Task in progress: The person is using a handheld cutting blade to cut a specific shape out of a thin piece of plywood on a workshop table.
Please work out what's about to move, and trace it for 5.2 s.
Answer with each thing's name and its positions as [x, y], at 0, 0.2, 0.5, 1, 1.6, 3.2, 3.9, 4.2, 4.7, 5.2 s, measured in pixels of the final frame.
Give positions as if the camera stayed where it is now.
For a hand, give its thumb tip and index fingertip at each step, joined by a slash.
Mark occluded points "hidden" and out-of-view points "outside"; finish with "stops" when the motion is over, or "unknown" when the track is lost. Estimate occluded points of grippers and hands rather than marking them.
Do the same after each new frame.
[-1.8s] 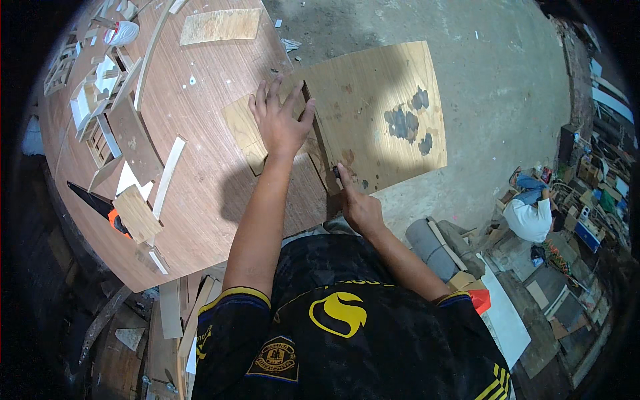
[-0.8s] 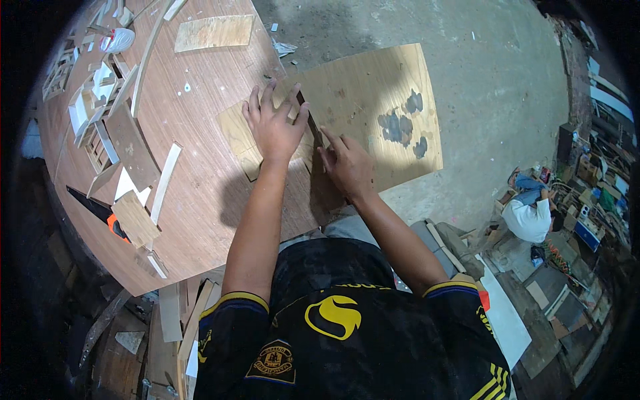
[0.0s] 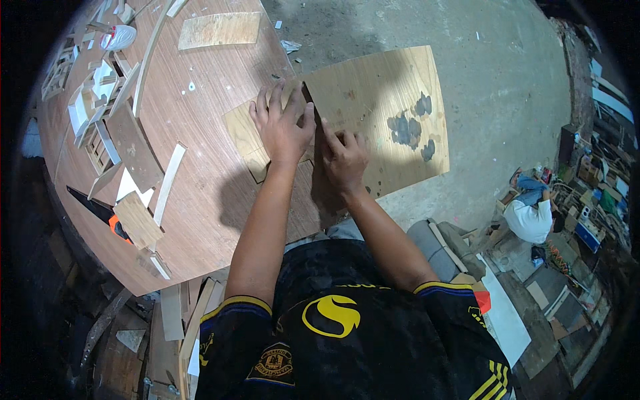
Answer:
thin dark cutting blade: [314, 110] [311, 104] [311, 104] [314, 107] [318, 122] [317, 103] [309, 84] [300, 91] [307, 87] [303, 63]
right hand: [325, 148]/[322, 121] [324, 141]/[321, 115] [320, 135]/[318, 109] [321, 135]/[328, 109] [330, 168]/[331, 142] [349, 165]/[340, 120] [335, 130]/[330, 100] [319, 130]/[317, 102] [333, 134]/[326, 100] [330, 103]/[322, 74]

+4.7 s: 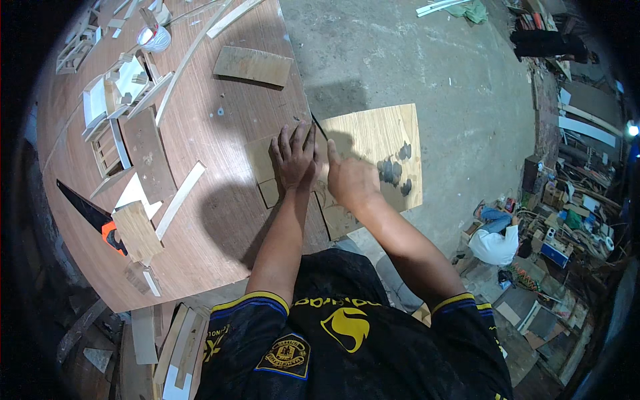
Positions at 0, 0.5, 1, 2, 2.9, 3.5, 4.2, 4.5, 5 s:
thin dark cutting blade: [322, 131] [321, 110] [319, 119] [318, 116] [319, 125] [317, 121] [317, 119] [318, 120] [322, 123]
left hand: [314, 148]/[313, 126] [315, 149]/[314, 126] [316, 149]/[315, 127] [316, 147]/[314, 127] [307, 135]/[301, 111] [303, 130]/[297, 122] [304, 132]/[302, 124] [305, 132]/[305, 127] [312, 133]/[309, 130]
right hand: [340, 172]/[334, 144] [340, 147]/[334, 122] [334, 150]/[328, 127] [328, 149]/[327, 128] [333, 160]/[327, 135] [330, 150]/[326, 128] [329, 144]/[330, 133] [329, 144]/[329, 132] [336, 145]/[331, 128]

